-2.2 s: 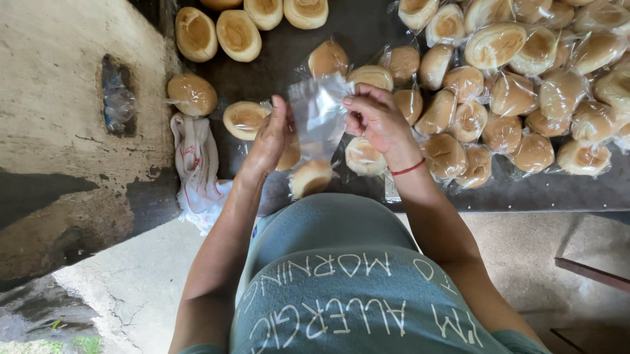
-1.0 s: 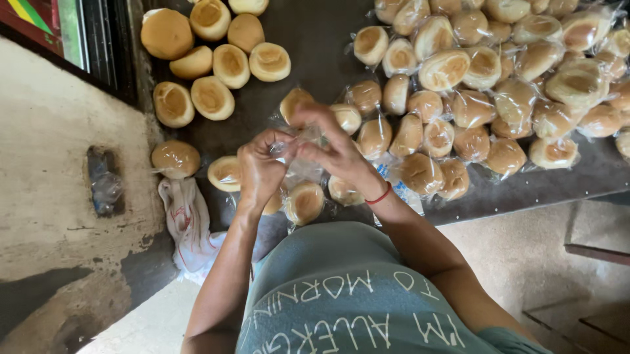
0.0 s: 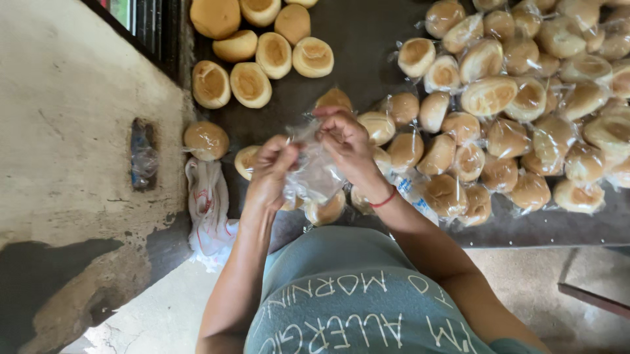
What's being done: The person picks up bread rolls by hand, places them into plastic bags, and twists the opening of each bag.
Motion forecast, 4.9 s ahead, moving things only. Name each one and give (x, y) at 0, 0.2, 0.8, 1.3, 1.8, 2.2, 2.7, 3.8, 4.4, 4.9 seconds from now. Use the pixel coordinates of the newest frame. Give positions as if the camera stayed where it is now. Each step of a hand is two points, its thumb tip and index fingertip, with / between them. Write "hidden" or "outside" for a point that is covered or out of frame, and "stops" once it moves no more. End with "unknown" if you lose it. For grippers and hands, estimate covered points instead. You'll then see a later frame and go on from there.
oval bread roll: (250, 85) (250, 85) (280, 67) (353, 115) (352, 188) (345, 194) (320, 180) (309, 175) (326, 172) (326, 172)
clear plastic bag: (313, 167) (253, 149) (248, 131) (326, 148) (334, 180) (338, 188) (318, 175) (309, 172) (326, 172) (326, 172)
left hand: (295, 146)/(295, 151) (225, 142)/(219, 142) (251, 128)/(238, 105) (341, 130)/(357, 83) (351, 157)/(361, 142) (344, 146)/(344, 144) (319, 144)/(328, 144) (300, 150)/(291, 140) (294, 145)/(294, 147) (291, 142)/(294, 143)
right hand: (319, 137)/(320, 135) (271, 118)/(272, 100) (303, 67)/(301, 50) (353, 143)/(363, 92) (377, 174)/(376, 177) (384, 160)/(382, 157) (345, 166)/(338, 159) (337, 157)/(336, 156) (331, 135)/(334, 127) (317, 126)/(336, 97)

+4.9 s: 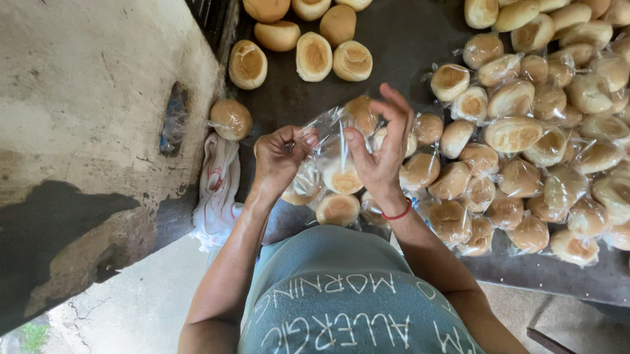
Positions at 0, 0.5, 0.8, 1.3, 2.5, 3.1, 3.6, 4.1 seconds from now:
oval bread roll: (352, 61) (352, 61) (348, 43) (324, 104) (330, 121) (334, 165) (316, 156) (296, 152)
clear plastic bag: (323, 148) (290, 111) (280, 97) (298, 132) (330, 125) (333, 162) (316, 154) (296, 149)
left hand: (312, 137)/(315, 138) (270, 103)/(264, 93) (265, 103)/(272, 86) (301, 125)/(302, 84) (312, 136)/(310, 131) (325, 146)/(328, 150) (311, 132)/(306, 130) (283, 114)/(283, 118)
right hand: (349, 127)/(373, 102) (323, 87)/(328, 78) (340, 57)/(341, 26) (322, 122)/(347, 76) (360, 139)/(360, 137) (326, 132)/(323, 133) (320, 139)/(314, 129) (319, 137)/(317, 137)

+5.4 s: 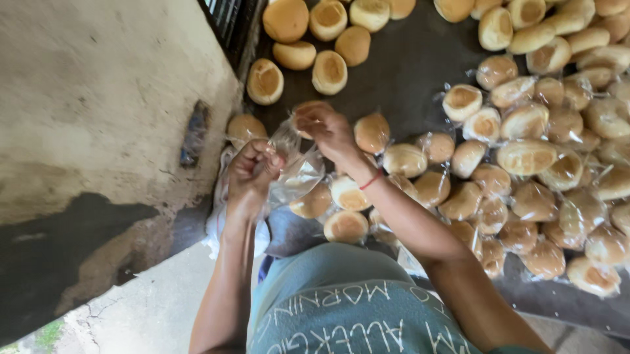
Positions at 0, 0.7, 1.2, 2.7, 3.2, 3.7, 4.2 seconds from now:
oval bread roll: (265, 82) (277, 127) (357, 154) (345, 187) (369, 196) (393, 126) (352, 193)
clear plastic bag: (293, 165) (271, 161) (318, 182) (341, 185) (366, 189) (387, 126) (350, 189)
left hand: (280, 155)/(275, 151) (276, 155)/(261, 127) (324, 180)/(327, 126) (319, 176)/(342, 164) (348, 177)/(354, 172) (360, 162)/(355, 151) (344, 164)/(347, 160)
right hand: (303, 122)/(301, 118) (296, 117)/(291, 95) (351, 173)/(378, 122) (348, 196)/(354, 196) (394, 172)/(393, 175) (408, 168)/(406, 166) (361, 176)/(357, 172)

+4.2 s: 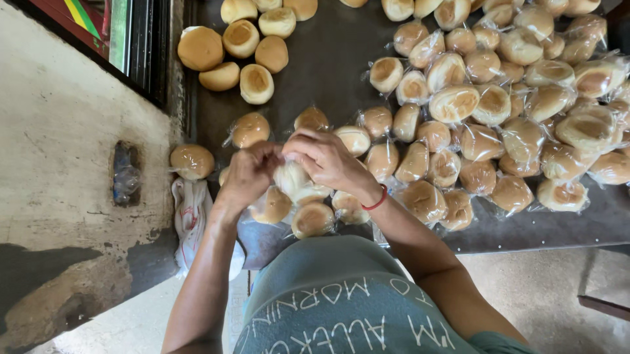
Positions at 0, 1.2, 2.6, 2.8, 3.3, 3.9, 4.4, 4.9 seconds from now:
oval bread roll: (291, 178) (264, 181) hidden hidden hidden hidden (266, 153) (266, 153)
oval bread roll: (256, 84) (256, 84) (256, 84) (256, 84) (256, 84) (256, 84) (262, 73) (272, 122)
clear plastic bag: (291, 176) (264, 180) hidden hidden hidden hidden (266, 153) (266, 153)
clear plastic bag: hidden hidden (292, 162) (296, 160) (298, 162) (279, 171) (235, 150) (264, 161)
left hand: (280, 155)/(284, 151) (231, 143)/(231, 144) (290, 136)/(287, 128) (291, 135)/(284, 132) (281, 137)/(282, 131) (255, 153)/(259, 157) (219, 158)/(227, 142) (264, 150)/(246, 113)
right hand: (296, 160)/(289, 157) (277, 178)/(278, 175) (292, 156)/(292, 152) (305, 132)/(301, 139) (324, 115)/(320, 125) (278, 137)/(280, 132) (271, 86)/(248, 69) (275, 136)/(283, 96)

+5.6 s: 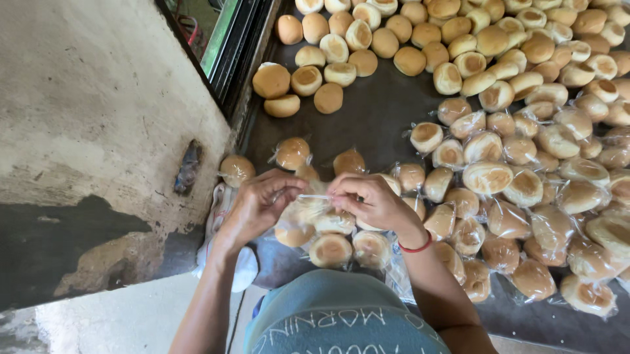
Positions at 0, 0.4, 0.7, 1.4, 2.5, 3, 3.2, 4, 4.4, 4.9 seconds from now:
oval bread roll: (311, 206) (327, 152) (331, 204) (329, 215) hidden hidden hidden (268, 181) stops
oval bread roll: (282, 105) (282, 105) (282, 105) (282, 105) (282, 105) (282, 105) (282, 105) (281, 116) (297, 155) (317, 198)
clear plastic bag: (311, 205) (328, 156) (333, 204) (329, 213) hidden hidden hidden (268, 181) stops
clear plastic bag: hidden hidden hidden hidden (286, 192) (308, 201) (318, 203) (270, 191) (283, 188) (309, 212)
left hand: (292, 201)/(304, 182) (308, 187)/(307, 184) (310, 185)/(307, 185) (323, 196)/(321, 189) (286, 177)/(271, 157) (282, 171)/(290, 170) (298, 177)/(298, 179) (255, 172)/(258, 165) (292, 171)/(278, 145) (301, 208)/(304, 171)
right hand: (335, 202)/(337, 201) (357, 191)/(353, 186) (347, 183)/(346, 183) (332, 184)/(330, 185) (297, 182)/(292, 176) (326, 165)/(325, 167) (322, 167)/(324, 167) (295, 121)/(280, 100) (308, 148)/(296, 132) (315, 213)/(311, 174)

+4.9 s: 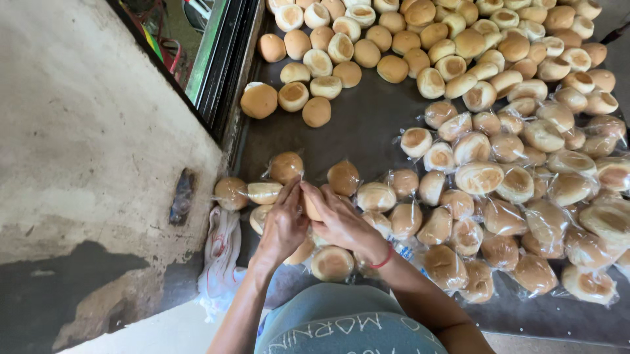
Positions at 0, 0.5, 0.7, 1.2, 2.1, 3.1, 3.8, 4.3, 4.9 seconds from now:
oval bread roll: (312, 205) (298, 235) (316, 237) (304, 231) (317, 227) (300, 223) stops
round golden bread roll: (316, 111) (316, 111) (316, 111) (316, 111) (316, 111) (316, 111) (316, 111) (312, 125) (300, 185)
clear plastic bag: (307, 218) (299, 230) (311, 228) (305, 227) (317, 225) (300, 223) stops
clear plastic bag: hidden hidden hidden hidden hidden (313, 200) (286, 181) (267, 170) (294, 208)
left hand: (297, 216)/(296, 179) (277, 230)/(294, 204) (290, 234)/(292, 216) (295, 201)/(296, 201) (309, 203)/(308, 202) (295, 190)/(295, 184) (271, 175)/(272, 177) (259, 176)/(261, 163) (284, 203)/(282, 168)
right hand: (312, 220)/(304, 182) (313, 232)/(324, 225) (323, 243)/(325, 240) (329, 209)/(328, 205) (315, 210)/(313, 200) (330, 183)/(326, 186) (305, 154)/(305, 152) (303, 118)/(321, 105) (298, 207)/(289, 175)

